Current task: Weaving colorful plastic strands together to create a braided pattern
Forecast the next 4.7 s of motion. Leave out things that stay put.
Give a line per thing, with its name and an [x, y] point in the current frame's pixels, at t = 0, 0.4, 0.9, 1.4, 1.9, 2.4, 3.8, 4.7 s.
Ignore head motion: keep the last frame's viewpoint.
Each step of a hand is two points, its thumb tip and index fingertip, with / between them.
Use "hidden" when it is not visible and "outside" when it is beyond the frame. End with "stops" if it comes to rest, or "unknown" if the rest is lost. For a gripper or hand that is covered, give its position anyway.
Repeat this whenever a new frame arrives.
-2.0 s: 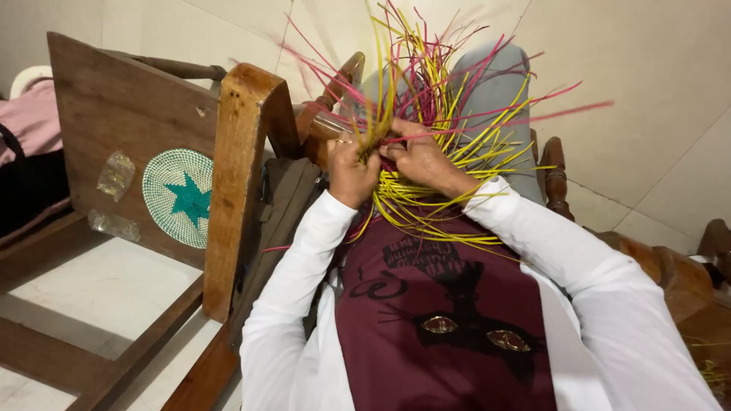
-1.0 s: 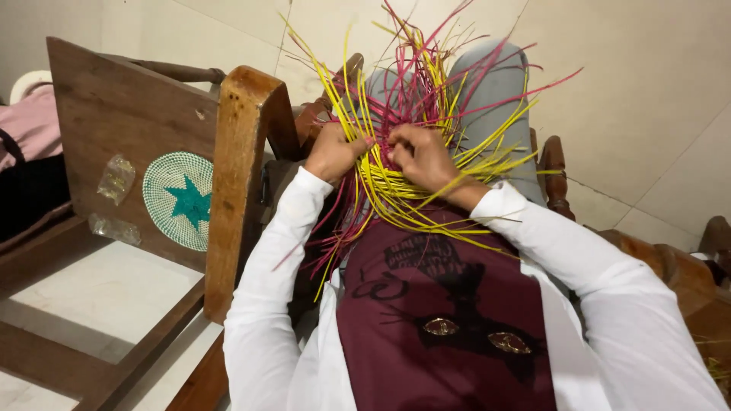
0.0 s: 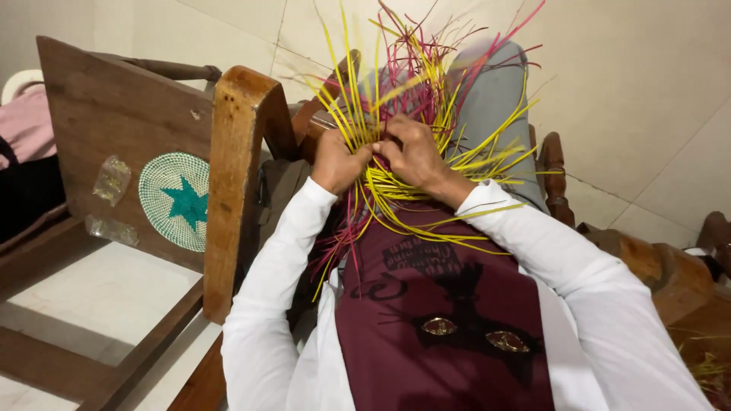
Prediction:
left hand: [374, 141]/[378, 132] [375, 145]/[374, 147] [376, 141]/[378, 134] [377, 145]/[373, 143] [377, 137]/[375, 139] [360, 144]/[357, 146] [349, 152]/[355, 156] [353, 153]/[356, 150]
right hand: [377, 145]/[384, 144] [384, 137]/[385, 141] [381, 145]/[379, 146] [380, 125]/[380, 126] [386, 155]/[377, 158] [377, 162]/[374, 156] [358, 167]/[352, 166] [361, 145]/[355, 143]

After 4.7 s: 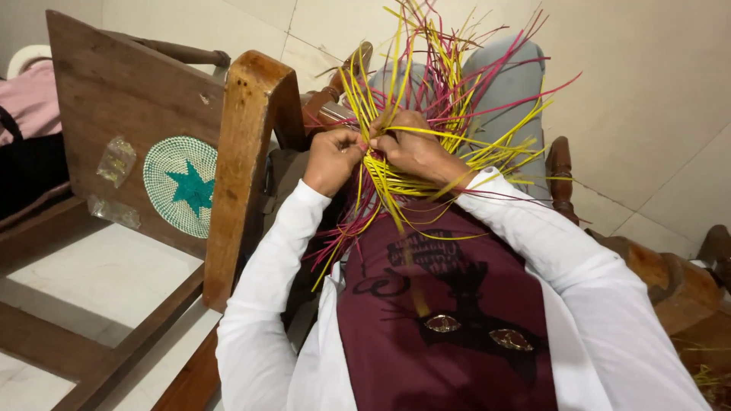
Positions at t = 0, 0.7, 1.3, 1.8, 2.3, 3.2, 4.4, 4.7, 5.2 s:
left hand: [364, 146]/[367, 144] [365, 147]/[366, 144] [366, 145]/[373, 144] [365, 143]/[370, 147] [365, 140]/[370, 142] [371, 145]/[369, 149] [380, 136]/[382, 139] [381, 136]/[382, 142] [375, 138]/[379, 133]
right hand: [374, 139]/[367, 136] [371, 142]/[368, 136] [372, 133]/[369, 133] [381, 143]/[377, 147] [372, 134]/[370, 130] [384, 129]/[384, 133] [381, 155]/[375, 156] [376, 113]/[373, 113] [391, 145]/[380, 129]

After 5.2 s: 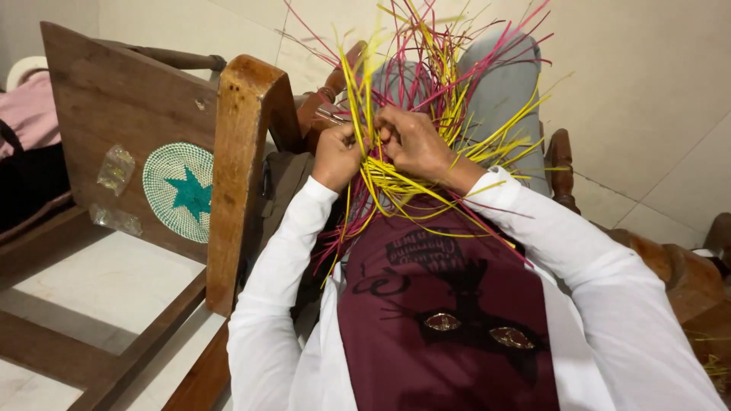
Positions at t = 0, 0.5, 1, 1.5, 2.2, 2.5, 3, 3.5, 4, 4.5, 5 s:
right hand: [387, 144]/[375, 128] [382, 130]/[371, 124] [380, 124]/[381, 120] [377, 134]/[379, 135] [381, 140]/[378, 144] [382, 169]/[363, 174] [380, 147]/[372, 139] [381, 125]/[377, 126] [374, 163]/[358, 157] [382, 191]/[369, 191] [389, 140]/[385, 130]

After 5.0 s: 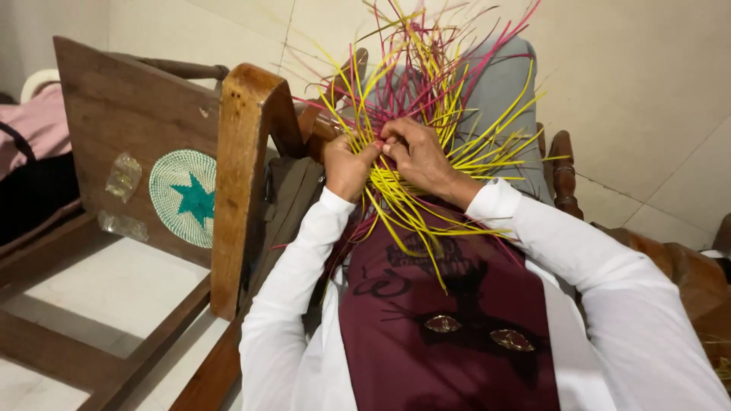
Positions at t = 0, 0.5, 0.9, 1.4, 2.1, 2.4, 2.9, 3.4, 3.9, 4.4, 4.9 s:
right hand: [385, 144]/[380, 135] [368, 155]/[372, 159] [338, 208]/[332, 198] [376, 155]/[380, 152] [381, 139]/[379, 131] [379, 147]/[377, 147] [380, 134]/[375, 133] [392, 121]/[392, 124] [397, 126]/[389, 124] [393, 124]/[388, 123] [391, 114]/[393, 116]

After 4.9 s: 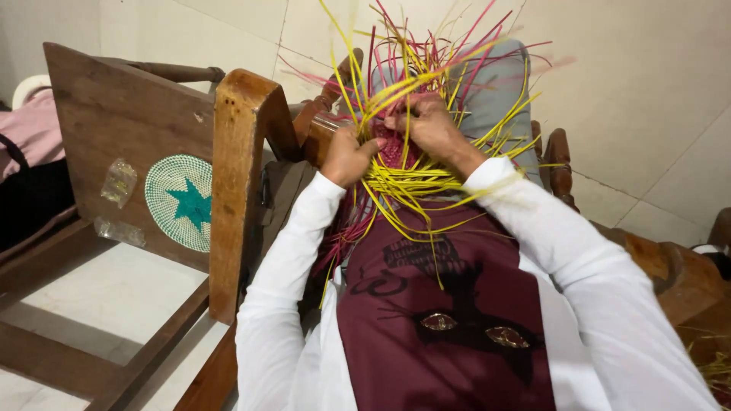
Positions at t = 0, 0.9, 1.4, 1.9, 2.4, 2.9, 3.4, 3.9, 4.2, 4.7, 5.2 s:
yellow and pink woven strands: [397, 148] [396, 146] [391, 144] [387, 144] [389, 145] [394, 145] [392, 143] [396, 144] [393, 143] [386, 143] [382, 144]
left hand: [383, 139]/[382, 138] [382, 139]/[379, 142] [363, 138]/[367, 137] [361, 141]/[364, 142] [363, 142]/[367, 138] [371, 147]/[367, 152] [373, 138]/[373, 133] [370, 136]/[369, 139] [372, 132]/[372, 140] [351, 146]/[353, 148] [347, 150]/[353, 153]
right hand: [387, 116]/[389, 118] [387, 176]/[368, 187] [373, 150]/[356, 128] [364, 154]/[350, 153] [364, 138]/[360, 138] [370, 131]/[367, 134] [371, 143]/[365, 129] [376, 135]/[372, 136] [373, 167]/[377, 149] [367, 168]/[363, 148] [351, 148]/[344, 137]

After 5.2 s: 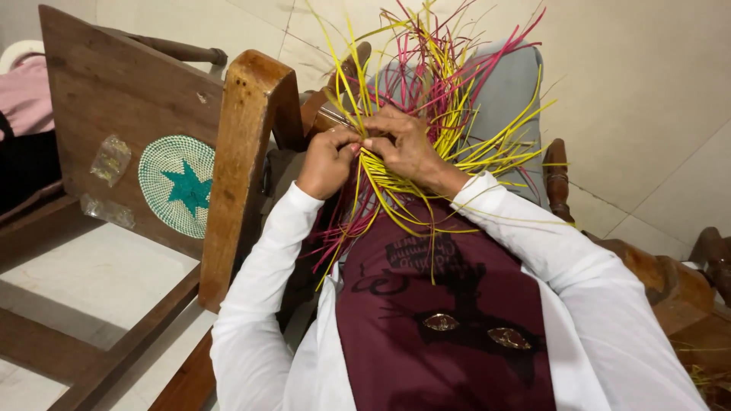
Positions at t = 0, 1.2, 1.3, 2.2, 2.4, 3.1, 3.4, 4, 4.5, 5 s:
left hand: [357, 143]/[364, 146] [368, 140]/[372, 139] [368, 139]/[373, 136] [375, 129]/[377, 131] [377, 125]/[377, 124] [370, 128]/[370, 134] stops
right hand: [365, 140]/[359, 129] [378, 128]/[373, 122] [377, 132]/[368, 122] [390, 143]/[379, 133] [372, 132]/[361, 124] [358, 137]/[369, 137] [365, 136]/[372, 132] [386, 145]/[368, 122] [379, 141]/[376, 132] [391, 140]/[375, 124]

